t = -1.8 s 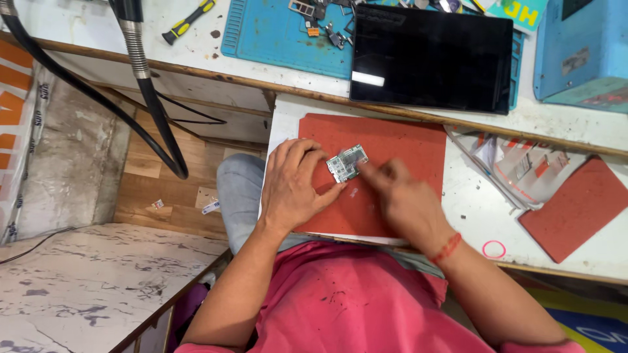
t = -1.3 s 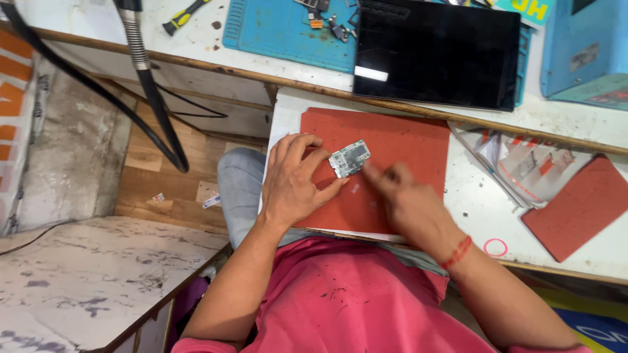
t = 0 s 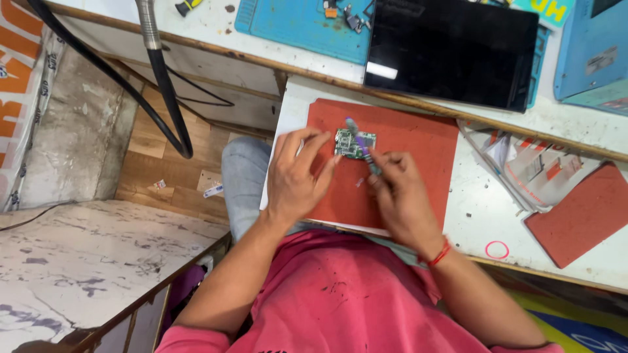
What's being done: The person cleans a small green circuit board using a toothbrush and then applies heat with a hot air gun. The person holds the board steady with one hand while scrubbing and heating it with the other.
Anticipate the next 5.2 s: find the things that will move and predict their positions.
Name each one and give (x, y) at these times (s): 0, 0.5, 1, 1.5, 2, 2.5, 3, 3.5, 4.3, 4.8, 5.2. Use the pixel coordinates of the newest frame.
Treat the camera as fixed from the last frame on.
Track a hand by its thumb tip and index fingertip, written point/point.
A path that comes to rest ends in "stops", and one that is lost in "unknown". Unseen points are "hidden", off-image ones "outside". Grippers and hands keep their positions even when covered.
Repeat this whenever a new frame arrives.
purple and teal toothbrush: (368, 157) (334, 179) (314, 180) (323, 153) (331, 187) (336, 167) (319, 168) (317, 158) (326, 174) (330, 177) (318, 163)
left hand: (337, 157)/(327, 133) (331, 176)/(347, 189) (309, 203)/(314, 182) (312, 181)/(318, 149) (317, 215)/(327, 180) (326, 195)/(330, 165) (308, 200)/(315, 163) (306, 191)/(313, 157) (307, 206)/(321, 172) (313, 207)/(328, 175) (311, 196)/(315, 163)
right hand: (374, 180)/(368, 150) (358, 171)/(351, 133) (358, 164)/(361, 129) (356, 161)/(361, 134) (358, 160)/(359, 129) (363, 158)/(366, 135) (363, 159)/(364, 136) (365, 159)/(366, 136) (364, 158)/(355, 133) (364, 154)/(359, 129) (371, 153)/(364, 129)

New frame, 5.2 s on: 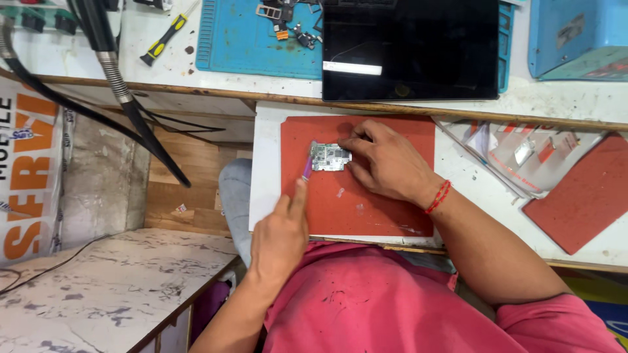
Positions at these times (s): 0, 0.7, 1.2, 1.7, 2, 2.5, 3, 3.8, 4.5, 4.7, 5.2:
purple and teal toothbrush: (303, 180) (304, 190) (295, 192) (299, 202) (304, 197) (295, 195) (297, 190) (295, 180) (299, 189) (293, 189) (245, 162)
left hand: (300, 213)/(300, 181) (298, 216)/(306, 186) (293, 221)/(304, 188) (302, 228)/(307, 197) (304, 219)/(313, 191) (298, 218)/(305, 187) (296, 219)/(303, 187) (301, 213)/(307, 179) (298, 213)/(306, 182) (295, 212)/(300, 181) (267, 173)/(260, 158)
right hand: (352, 166)/(343, 143) (351, 167)/(340, 145) (348, 169)/(338, 145) (342, 175)/(338, 143) (339, 173)/(335, 142) (346, 173)/(336, 144) (338, 166)/(337, 138) (346, 161)/(340, 140) (347, 158)/(338, 139) (348, 159)/(340, 139) (334, 168)/(335, 138)

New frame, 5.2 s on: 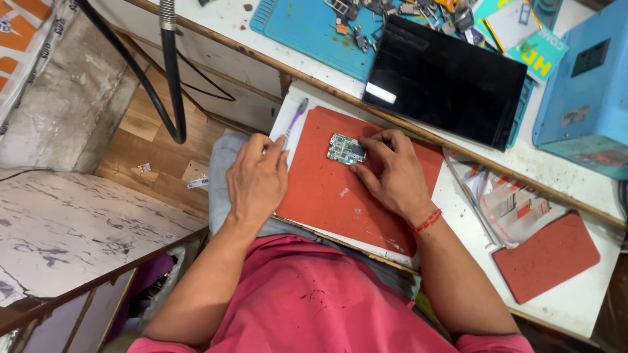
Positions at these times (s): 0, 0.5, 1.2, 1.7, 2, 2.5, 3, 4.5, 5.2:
small green circuit board: (346, 150) (344, 153) (346, 156) (352, 152) (352, 152) (346, 159) (345, 165) (354, 157) (351, 160)
purple and teal toothbrush: (286, 135) (290, 151) (290, 151) (290, 151) (290, 151) (290, 151) (277, 155) (479, 242) (479, 242)
black hot air gun with hose: hidden hidden outside (308, 192) (295, 208) (252, 161) (245, 136) (281, 153) (284, 158)
left hand: (287, 155)/(284, 138) (270, 113)/(254, 96) outside (259, 171)/(266, 171) (322, 216)/(327, 181) (270, 144)/(277, 151) (254, 113)/(263, 120) (292, 137)/(295, 142) (295, 141)/(297, 142)
right hand: (353, 168)/(361, 140) (351, 171)/(361, 141) (352, 175)/(360, 144) (329, 218)/(340, 167) (326, 224)/(331, 185) (345, 178)/(353, 147) (263, 191)/(256, 179) (366, 171)/(366, 147) (366, 173)/(366, 151)

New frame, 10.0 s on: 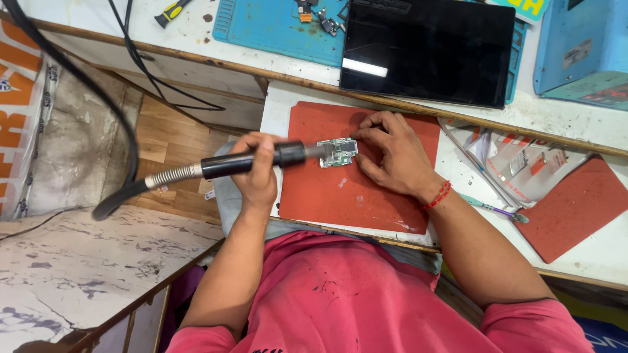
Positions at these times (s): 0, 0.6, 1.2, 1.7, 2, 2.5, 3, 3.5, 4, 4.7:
black hot air gun with hose: (263, 158) (272, 164) (263, 153) (272, 159) (272, 165) (267, 156) (270, 156) (279, 160) (276, 159) (267, 155)
left hand: (268, 141)/(275, 147) (274, 144)/(281, 150) (272, 139)/(275, 144) (274, 143)/(279, 148) (278, 147)/(282, 154) (276, 142)/(280, 147) (274, 137)/(279, 142) (283, 138)/(283, 144) stops

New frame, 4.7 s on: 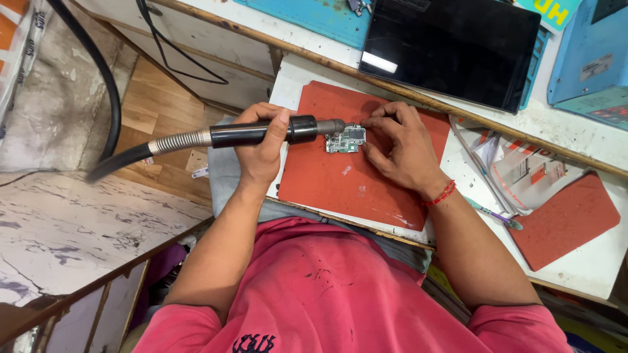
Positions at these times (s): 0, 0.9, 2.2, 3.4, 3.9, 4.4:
left hand: (290, 119)/(291, 123) (292, 120)/(290, 120) (301, 117)/(311, 122) (302, 117)/(311, 118) (299, 115)/(306, 118) (303, 115)/(311, 121)

